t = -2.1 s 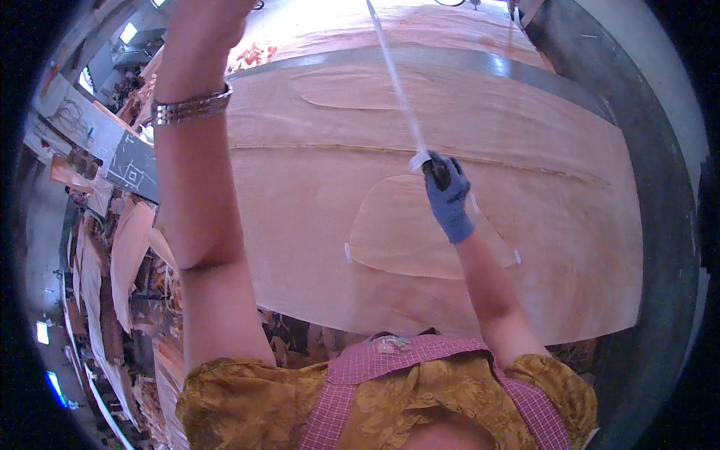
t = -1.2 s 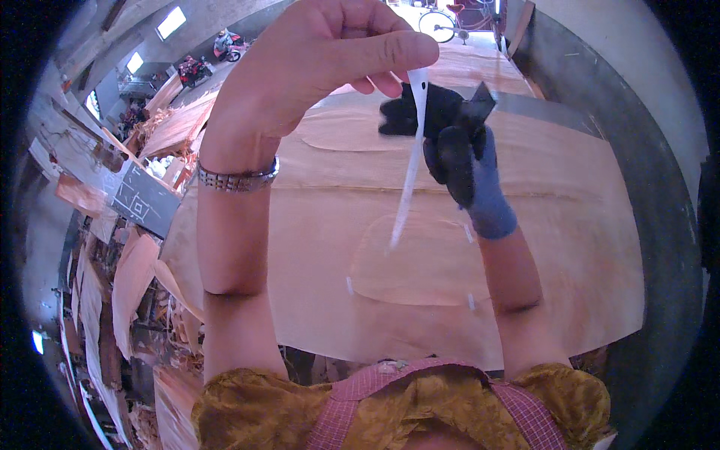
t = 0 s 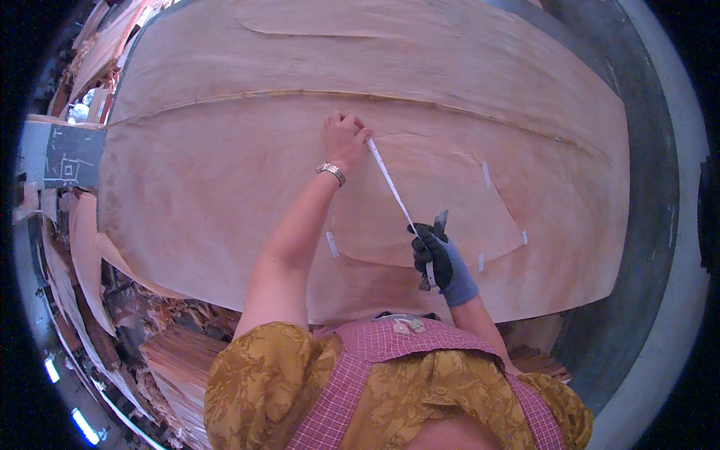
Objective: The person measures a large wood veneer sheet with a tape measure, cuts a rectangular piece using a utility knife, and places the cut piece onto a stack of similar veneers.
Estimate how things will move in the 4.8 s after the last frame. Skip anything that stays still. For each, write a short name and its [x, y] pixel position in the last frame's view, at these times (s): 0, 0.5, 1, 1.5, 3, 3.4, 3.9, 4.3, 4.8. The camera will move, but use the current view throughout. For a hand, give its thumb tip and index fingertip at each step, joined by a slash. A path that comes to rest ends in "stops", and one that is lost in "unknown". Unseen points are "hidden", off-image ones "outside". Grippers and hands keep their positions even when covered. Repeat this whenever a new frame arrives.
utility knife: [436, 234] [444, 228] [497, 156] [516, 175] [527, 24] outside [457, 21] [440, 98] [368, 35]
white tape strip: [399, 200] [402, 196] [448, 164] [465, 157] [503, 88] [463, 59] [449, 38] [409, 103] [391, 86]
left hand: [367, 129]/[357, 121] [371, 172]/[372, 151] [377, 168]/[373, 149] [435, 124]/[443, 129] [455, 54]/[454, 43] [429, 22]/[420, 9] [428, 24]/[423, 9] [334, 34]/[332, 15] [351, 61]/[349, 38]
right hand: [424, 232]/[413, 231] [431, 226]/[419, 228] [477, 170]/[477, 175] [496, 186]/[490, 188] [515, 24]/[513, 24] [423, 6]/[436, 3] [449, 30]/[447, 21] [424, 97]/[421, 94] [358, 46]/[374, 48]

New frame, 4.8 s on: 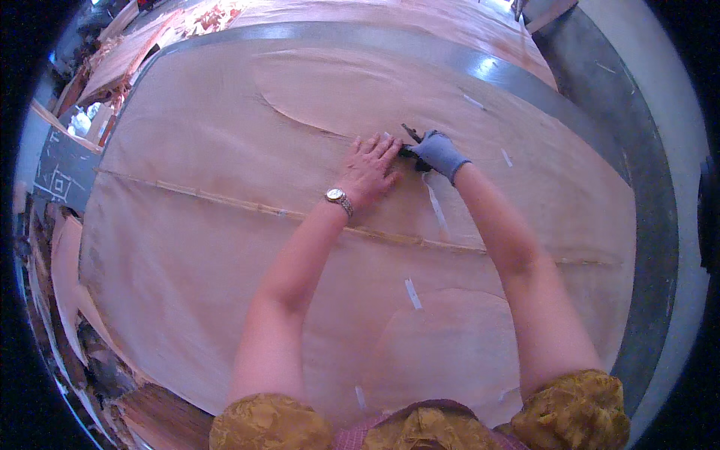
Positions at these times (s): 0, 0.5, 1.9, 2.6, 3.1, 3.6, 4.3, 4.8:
large wood veneer sheet: [371, 242] [371, 242] [385, 263] [286, 282] [220, 278] [211, 274] [201, 325] [231, 338]
utility knife: [415, 136] [447, 178] [543, 358] [539, 376] [256, 258] [255, 222] [234, 287] [201, 331]
white tape strip: [434, 205] [423, 184] [247, 408] [213, 410] [155, 393] [153, 418] [156, 437] [167, 440]
thin bamboo stick: [366, 233] [366, 233] [366, 233] [366, 233] [366, 233] [273, 187] [264, 224] [229, 286]
rounded rectangular veneer patch: [444, 349] [444, 349] [447, 349] [433, 375] hidden hidden hidden outside
long oval veneer patch: [377, 107] [377, 107] [392, 119] [347, 136] [294, 104] [297, 106] [291, 146] [274, 158]
left hand: [397, 172]/[399, 141] [402, 173]/[406, 142] [276, 327]/[253, 302] [172, 315]/[147, 301] [120, 329]/[125, 337] [117, 339]/[116, 341] [105, 364]/[107, 362] [128, 387]/[133, 384]
right hand: [403, 150]/[418, 153] [427, 196]/[425, 192] [540, 358]/[559, 345] [546, 371]/[558, 362] [259, 259]/[251, 237] [254, 221]/[259, 211] [238, 282]/[227, 265] [200, 325]/[194, 313]

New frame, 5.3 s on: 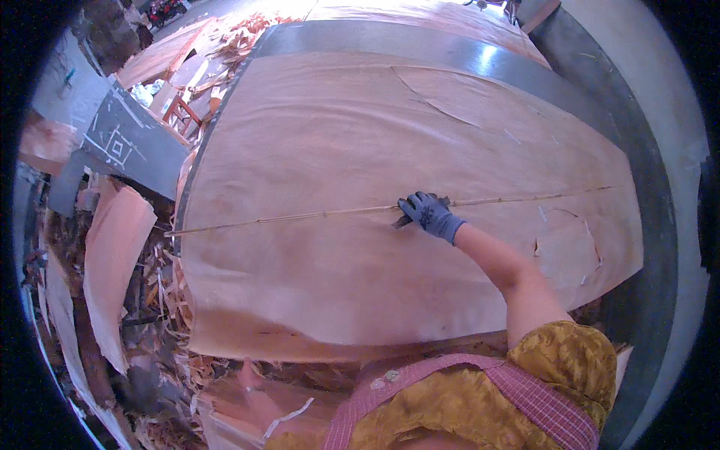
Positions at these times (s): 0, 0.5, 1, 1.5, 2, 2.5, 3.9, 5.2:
large wood veneer sheet: [439, 191] [468, 178] stops
utility knife: [408, 218] [445, 189] [505, 137] [514, 146] [493, 123] [483, 143] [439, 64] [398, 82]
white tape strip: [288, 416] [350, 273] [481, 152] [508, 157] [471, 117] [471, 142] hidden hidden
thin bamboo stick: [399, 207] [505, 192] stops
rounded rectangular veneer patch: [565, 247] [550, 248] stops
long oval veneer patch: [456, 101] [460, 119] stops
left hand: [244, 355]/[247, 356] [384, 116]/[380, 116] [472, 76]/[467, 80] [454, 132]/[449, 110] [448, 125]/[448, 111] [463, 148]/[466, 132] [420, 84]/[407, 68] [411, 97]/[404, 88]
right hand: [410, 215]/[402, 204] [439, 199]/[435, 182] [502, 155]/[490, 144] [509, 153]/[508, 161] [486, 122]/[481, 127] [479, 146]/[479, 151] [436, 71]/[437, 75] [404, 86]/[401, 84]

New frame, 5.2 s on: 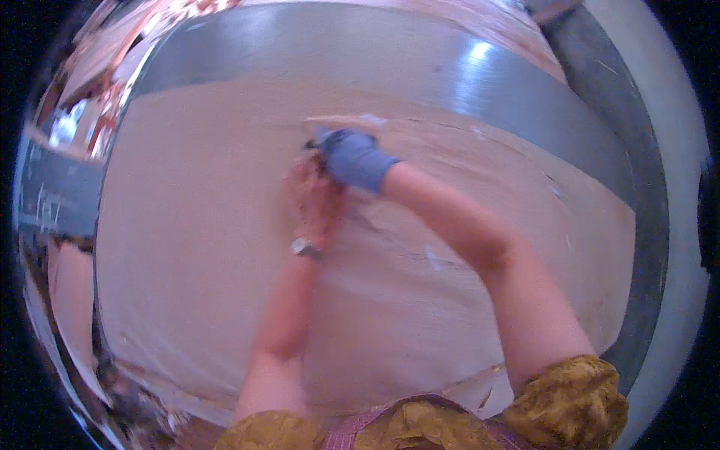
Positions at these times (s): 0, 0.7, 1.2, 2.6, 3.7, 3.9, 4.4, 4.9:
large wood veneer sheet: [411, 343] [411, 343] [403, 337] [405, 336] [406, 330] [405, 321] [369, 256] [369, 256]
utility knife: [317, 143] [509, 134] [505, 130] [476, 179] [543, 71] [624, 94] [545, 382] outside
long oval veneer patch: [433, 180] [433, 180] [433, 180] [457, 252] [464, 238] [461, 217] [471, 206] [471, 206]
torn veneer scrap: hidden hidden hidden [480, 203] [493, 88] [574, 100] [574, 399] [462, 437]
left hand: [339, 178]/[327, 158] [367, 177]/[358, 153] [401, 140]/[398, 113] [434, 235]/[445, 223] [449, 210]/[458, 198] [440, 160]/[443, 148] [362, 289]/[366, 266] [244, 362]/[237, 347]
right hand: [328, 154]/[325, 145] [495, 139]/[507, 141] [505, 135]/[505, 128] [477, 198]/[478, 182] [539, 76]/[539, 68] [625, 103]/[627, 92] [555, 419]/[559, 421] outside/[467, 449]

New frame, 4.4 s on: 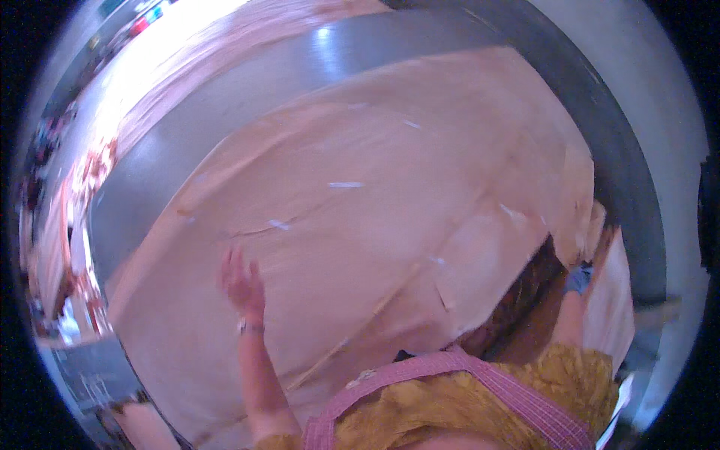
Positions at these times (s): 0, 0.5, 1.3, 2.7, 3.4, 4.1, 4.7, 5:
large wood veneer sheet: [366, 259] [366, 259] [366, 259] [366, 259] [155, 336] [110, 358] [163, 367] [173, 418]
utility knife: [487, 233] [532, 348] [332, 444] outside hidden hidden [169, 406] [177, 446]
thin bamboo stick: [388, 298] [388, 298] [290, 340] [261, 427] [96, 284] [168, 350] hidden hidden
long oval veneer patch: [298, 163] [298, 163] hidden hidden [237, 191] hidden hidden hidden
torn veneer scrap: [576, 225] [500, 335] [394, 406] hidden hidden hidden hidden hidden
left hand: [252, 263]/[239, 248] [241, 366]/[229, 356] [261, 385]/[259, 375] [139, 385]/[143, 381] [118, 300]/[115, 286] [90, 318]/[96, 311] [126, 310]/[128, 310] [140, 340]/[142, 338]
right hand: [581, 256]/[588, 255] [527, 344]/[528, 342] [331, 445]/[327, 437] outside/[211, 446] [131, 378]/[136, 371] [153, 404]/[159, 405] [165, 404]/[177, 403] [173, 441]/[174, 440]

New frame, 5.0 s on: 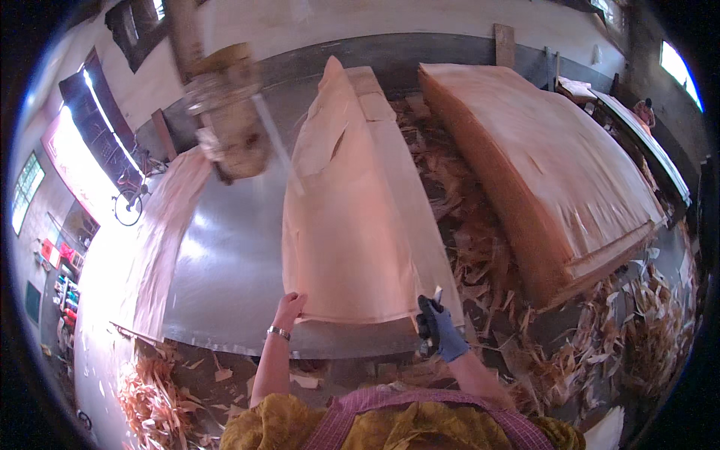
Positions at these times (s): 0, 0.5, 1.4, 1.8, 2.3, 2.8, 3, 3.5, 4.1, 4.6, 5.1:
large wood veneer sheet: [360, 169] [465, 134] [531, 147] [527, 150] [525, 151] [525, 152] [519, 150] [525, 155] [522, 153] [528, 167] [526, 186]
utility knife: [434, 304] [608, 241] [647, 186] [644, 196] [637, 214] [633, 215] [633, 219] [637, 218] [630, 211] [632, 216] [629, 222]
long oval veneer patch: hidden hidden [579, 97] [588, 104] [586, 110] [583, 112] [578, 111] [577, 112] [576, 108] [580, 113] hidden
left hand: [304, 295]/[305, 301] [493, 243]/[487, 250] [566, 244]/[566, 247] [561, 248]/[552, 253] [567, 245]/[558, 250] [559, 240]/[554, 245] [558, 250]/[553, 255] [555, 254]/[550, 262] [556, 241]/[551, 247] [568, 244]/[564, 248] [566, 248]/[566, 255]
right hand: [425, 300]/[427, 308] [603, 234]/[604, 244] [643, 184]/[645, 190] [641, 195]/[641, 200] [633, 213]/[634, 218] [630, 213]/[630, 219] [629, 216]/[630, 221] [633, 216]/[635, 222] [626, 209]/[626, 214] [628, 212]/[628, 217] [625, 220]/[624, 224]

